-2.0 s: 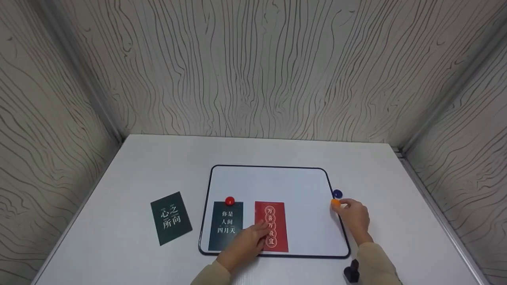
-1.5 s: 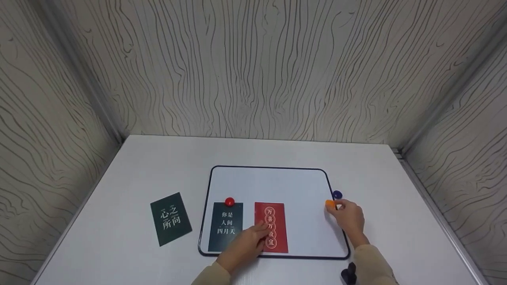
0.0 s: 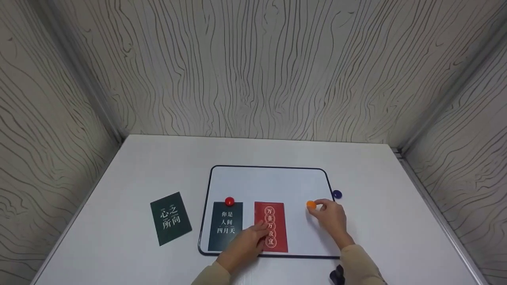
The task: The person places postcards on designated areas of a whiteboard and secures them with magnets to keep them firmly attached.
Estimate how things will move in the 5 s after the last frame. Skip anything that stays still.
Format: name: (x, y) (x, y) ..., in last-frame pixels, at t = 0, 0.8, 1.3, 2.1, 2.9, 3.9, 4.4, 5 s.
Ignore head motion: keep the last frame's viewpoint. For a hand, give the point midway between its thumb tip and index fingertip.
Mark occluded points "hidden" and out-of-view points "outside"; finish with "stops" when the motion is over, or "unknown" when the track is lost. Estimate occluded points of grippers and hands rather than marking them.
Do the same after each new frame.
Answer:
orange round magnet: (311, 205) (303, 204) (298, 203) (289, 204) (280, 203) (275, 204) (272, 203) (270, 202)
right hand: (318, 213) (310, 212) (305, 211) (296, 211) (287, 211) (280, 212) (278, 210) (276, 209)

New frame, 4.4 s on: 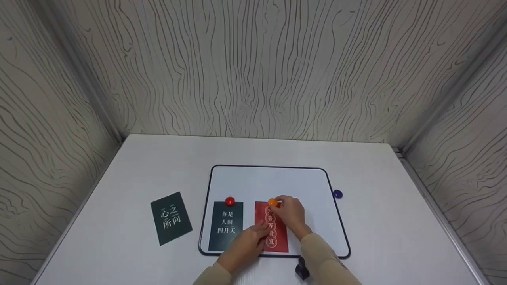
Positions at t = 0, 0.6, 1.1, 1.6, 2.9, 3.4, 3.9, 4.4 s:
right hand: (278, 210) (277, 209) (276, 209) (277, 209) (278, 212) (284, 216) (294, 220) (310, 225)

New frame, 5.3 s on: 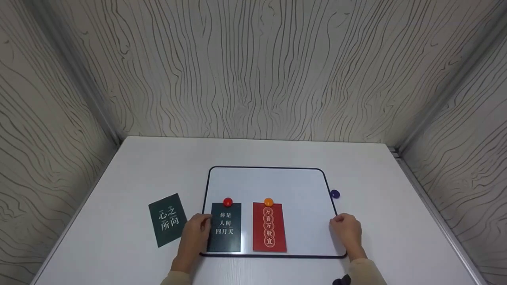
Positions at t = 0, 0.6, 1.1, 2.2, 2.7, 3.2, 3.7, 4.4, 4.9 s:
left hand: (219, 225) (206, 224) (195, 223) (172, 228) (167, 230) (168, 231) (168, 230) (160, 228) (164, 228)

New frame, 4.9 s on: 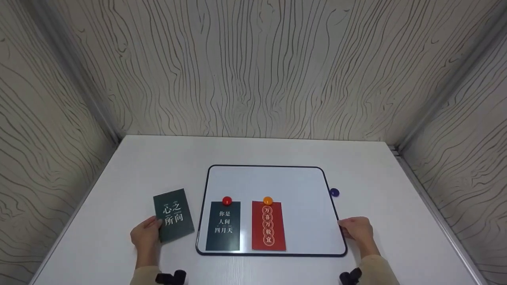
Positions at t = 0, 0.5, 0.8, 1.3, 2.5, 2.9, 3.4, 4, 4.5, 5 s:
dark green postcard with four large characters: (173, 215) (180, 214) (185, 213) (194, 210) (213, 211) (220, 212) (228, 213) (235, 213) (244, 215) (251, 215)
left hand: (163, 226) (170, 224) (175, 221) (184, 218) (203, 218) (211, 219) (219, 220) (227, 220) (234, 221) (243, 221)

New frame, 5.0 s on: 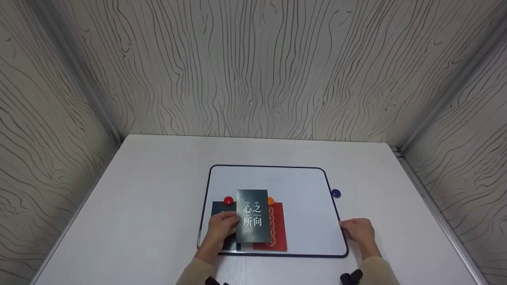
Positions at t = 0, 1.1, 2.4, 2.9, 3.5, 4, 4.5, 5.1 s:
dark green postcard with four large characters: (253, 215) (271, 220) (289, 222) (295, 225) (304, 226) (309, 227) (312, 228) (313, 226)
left hand: (244, 221) (262, 225) (282, 227) (287, 229) (295, 230) (301, 230) (305, 231) (306, 229)

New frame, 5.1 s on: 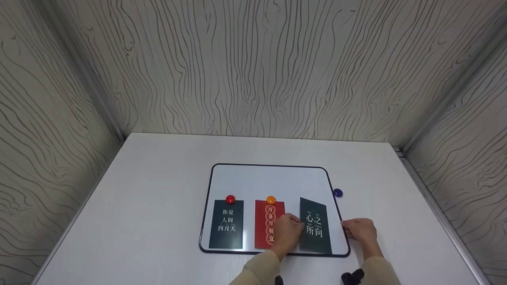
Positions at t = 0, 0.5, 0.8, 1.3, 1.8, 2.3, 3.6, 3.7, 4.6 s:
left hand: (308, 228) (307, 229) (308, 231) (313, 234) (318, 246) (319, 257) stops
right hand: (350, 230) (350, 230) (351, 230) (351, 230) (351, 231) (350, 230) (350, 228) (350, 227) (351, 210)

